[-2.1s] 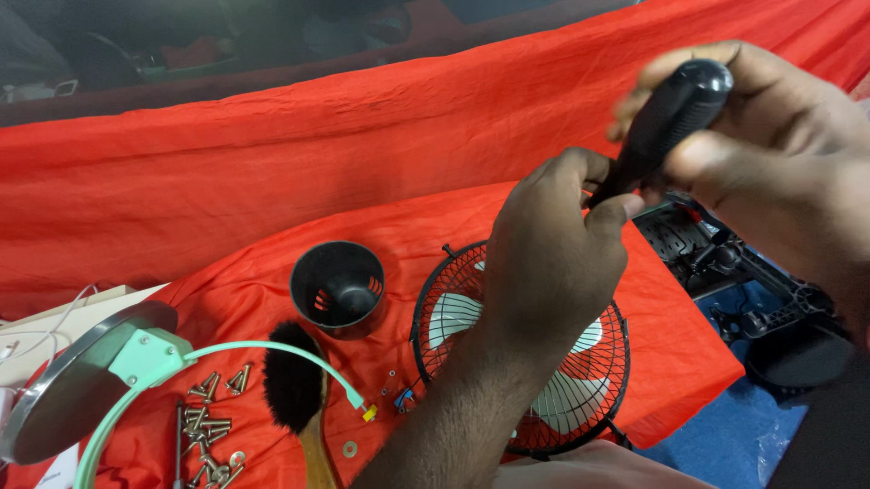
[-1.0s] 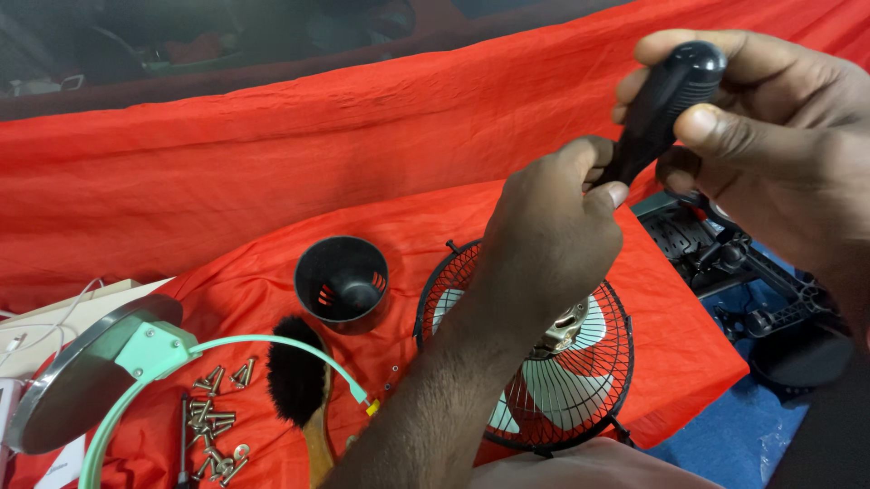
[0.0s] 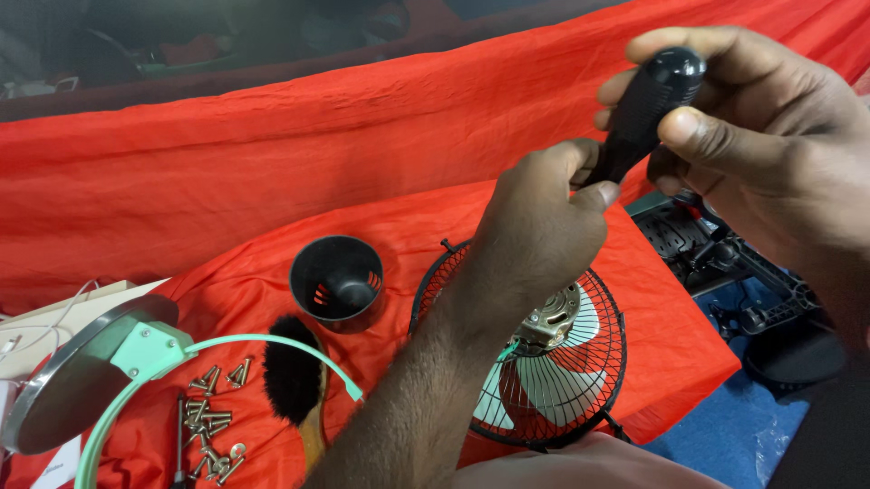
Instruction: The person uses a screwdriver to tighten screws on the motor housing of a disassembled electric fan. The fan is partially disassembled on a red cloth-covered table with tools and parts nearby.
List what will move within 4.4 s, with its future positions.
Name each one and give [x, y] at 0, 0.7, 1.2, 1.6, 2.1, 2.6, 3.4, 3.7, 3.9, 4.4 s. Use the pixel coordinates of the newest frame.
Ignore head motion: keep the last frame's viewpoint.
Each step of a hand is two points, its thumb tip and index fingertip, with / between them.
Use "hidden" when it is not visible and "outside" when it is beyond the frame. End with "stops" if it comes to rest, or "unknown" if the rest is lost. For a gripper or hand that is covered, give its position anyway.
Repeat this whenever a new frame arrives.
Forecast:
left hand: [614, 187]/[608, 172] [623, 195]/[603, 178] [638, 195]/[599, 171] [619, 196]/[602, 174] [593, 204]/[598, 187] [603, 196]/[603, 172] [619, 195]/[603, 174] [614, 185]/[601, 143] [623, 198]/[593, 174] [626, 195]/[602, 168]
right hand: [676, 121]/[658, 53] [614, 152]/[645, 84] [633, 155]/[646, 81] [642, 133]/[638, 59] [672, 134]/[635, 67] [662, 136]/[633, 70] [631, 135]/[637, 70] [658, 127]/[643, 57] [622, 151]/[645, 90] [630, 147]/[655, 92]

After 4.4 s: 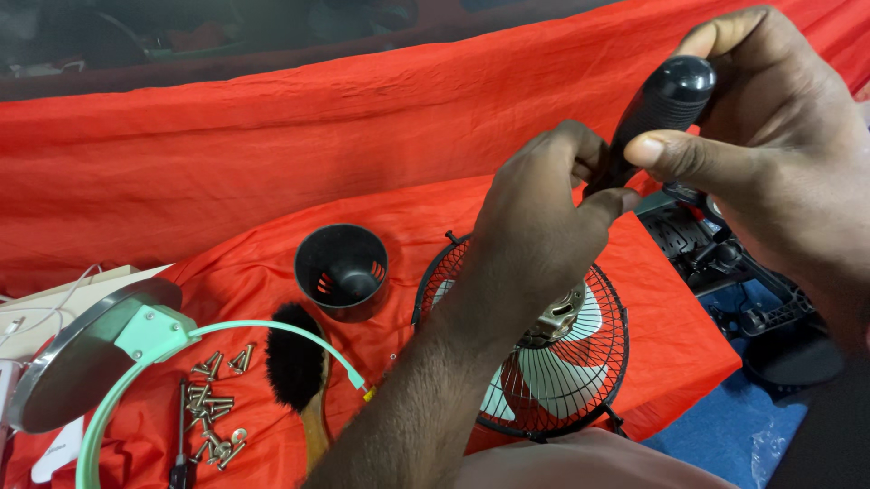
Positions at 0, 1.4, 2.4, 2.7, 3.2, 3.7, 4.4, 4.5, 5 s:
black-handled screwdriver: [651, 120] [643, 121] [652, 130] [663, 127] [671, 125] [655, 131] [641, 130] stops
left hand: [635, 190]/[611, 163] [620, 200]/[602, 174] [655, 194]/[627, 179] [673, 191]/[634, 161] [634, 190]/[618, 169] [633, 202]/[607, 178] [619, 197]/[602, 173] [613, 199]/[607, 179] [629, 203]/[596, 187]
right hand: [642, 140]/[668, 86] [669, 132]/[644, 69] [679, 128]/[661, 72] [686, 128]/[669, 65] [717, 125]/[687, 58] [713, 122]/[691, 60] [704, 118]/[679, 72] [702, 125]/[673, 78] [665, 135]/[698, 79]

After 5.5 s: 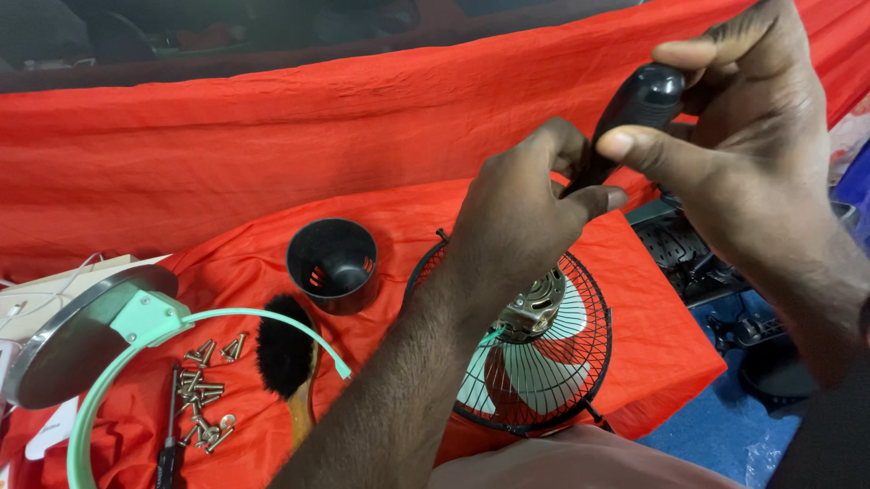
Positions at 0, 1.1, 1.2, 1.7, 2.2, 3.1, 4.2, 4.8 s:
black-handled screwdriver: [625, 120] [603, 126] [608, 123] [617, 123] [615, 118] [624, 118] [637, 106] [621, 113]
left hand: [624, 196]/[587, 163] [584, 196]/[576, 186] [587, 192]/[584, 187] [611, 189]/[606, 173] [603, 188]/[584, 171] [595, 185]/[590, 168] [608, 185]/[589, 166] [581, 183]/[586, 172]
right hand: [613, 134]/[665, 62] [646, 131]/[633, 63] [638, 136]/[655, 67] [647, 134]/[647, 67] [651, 128]/[643, 47] [653, 123]/[633, 53] [613, 125]/[670, 48] [621, 123]/[670, 56]

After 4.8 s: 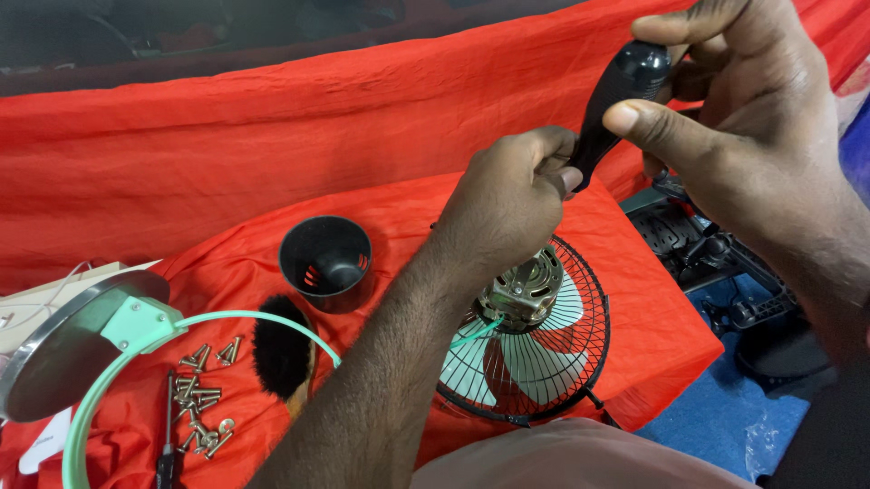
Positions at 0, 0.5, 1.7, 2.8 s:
left hand: [572, 174]/[577, 163] [601, 177]/[591, 163] [608, 176]/[584, 152] [595, 167]/[589, 145]
right hand: [611, 111]/[656, 42] [630, 107]/[633, 57] [602, 125]/[667, 43] [643, 106]/[651, 48]

